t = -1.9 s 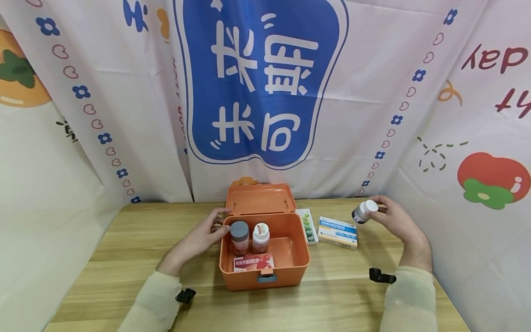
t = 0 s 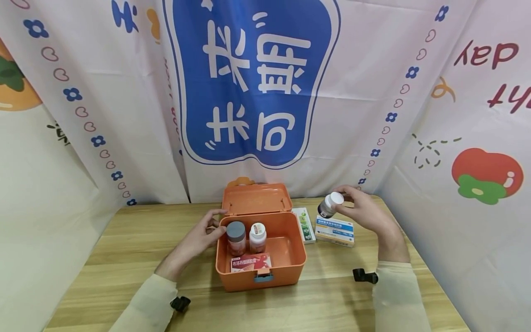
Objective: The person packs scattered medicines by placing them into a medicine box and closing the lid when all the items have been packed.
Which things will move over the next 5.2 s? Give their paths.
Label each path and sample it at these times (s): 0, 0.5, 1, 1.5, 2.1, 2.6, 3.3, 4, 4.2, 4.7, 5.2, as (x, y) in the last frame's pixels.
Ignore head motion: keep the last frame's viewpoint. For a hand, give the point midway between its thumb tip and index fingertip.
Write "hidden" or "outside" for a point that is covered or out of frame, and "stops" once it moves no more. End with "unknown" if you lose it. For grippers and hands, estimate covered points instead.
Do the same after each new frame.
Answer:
small white pill bottle with dark label: (329, 205) (318, 206) (308, 205) (297, 209) (289, 217) (285, 222) (279, 231) (277, 237) stops
right hand: (324, 201) (311, 202) (301, 203) (289, 207) (281, 214) (277, 219) (271, 231) (268, 233) (268, 234) (270, 227) (282, 215)

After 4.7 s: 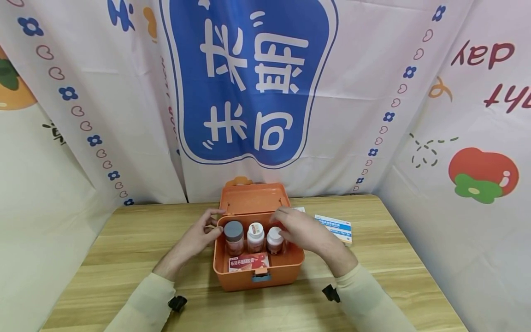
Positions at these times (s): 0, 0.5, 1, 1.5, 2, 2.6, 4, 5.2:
right hand: (268, 227) (279, 215) (294, 208) (304, 205) (312, 206) (316, 210) (317, 226) (319, 222)

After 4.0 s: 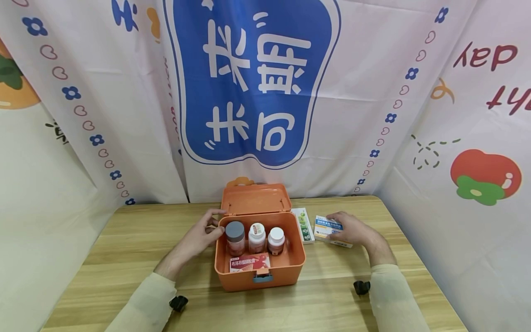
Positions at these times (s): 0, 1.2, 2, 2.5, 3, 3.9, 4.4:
blue, white and orange medicine carton: (334, 231) (332, 227) (328, 216) (322, 209) (314, 207) (292, 210) (284, 214)
right hand: (319, 227) (320, 223) (315, 213) (311, 207) (303, 205) (282, 209) (273, 213)

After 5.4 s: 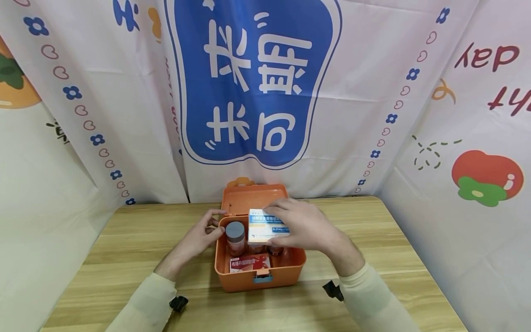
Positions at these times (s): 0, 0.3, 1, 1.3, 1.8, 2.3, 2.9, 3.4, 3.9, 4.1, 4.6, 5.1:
blue, white and orange medicine carton: (269, 227) (265, 231) (257, 243) (253, 248) (247, 252) (244, 254) (247, 261) stops
right hand: (258, 226) (254, 231) (245, 242) (241, 246) (234, 252) (231, 254) (236, 245) (250, 231) (263, 222) (268, 219) (278, 214) (287, 213)

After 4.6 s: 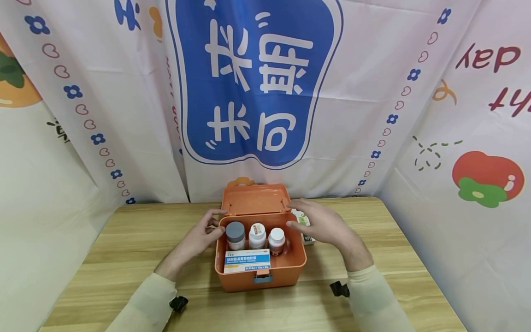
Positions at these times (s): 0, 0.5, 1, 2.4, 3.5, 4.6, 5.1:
white and green medicine carton: (303, 225) (303, 225) (303, 225) (306, 226) (318, 225) stops
right hand: (278, 214) (287, 213) (293, 214) (296, 226) (313, 224) (313, 216) (311, 223)

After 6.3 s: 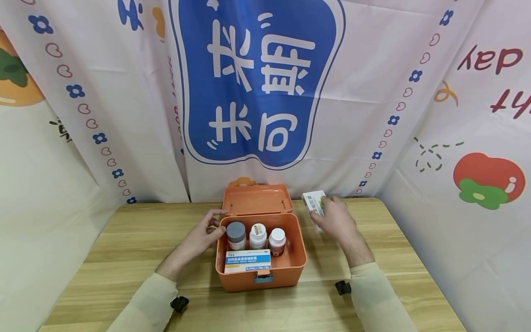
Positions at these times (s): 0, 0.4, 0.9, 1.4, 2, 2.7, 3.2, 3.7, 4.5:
white and green medicine carton: (317, 209) (316, 205) (315, 201) (312, 199) (305, 199) (295, 204) (289, 206) (278, 211) (265, 222)
right hand: (309, 206) (309, 201) (308, 198) (305, 197) (298, 199) (288, 207) (280, 211) (271, 217) (257, 229)

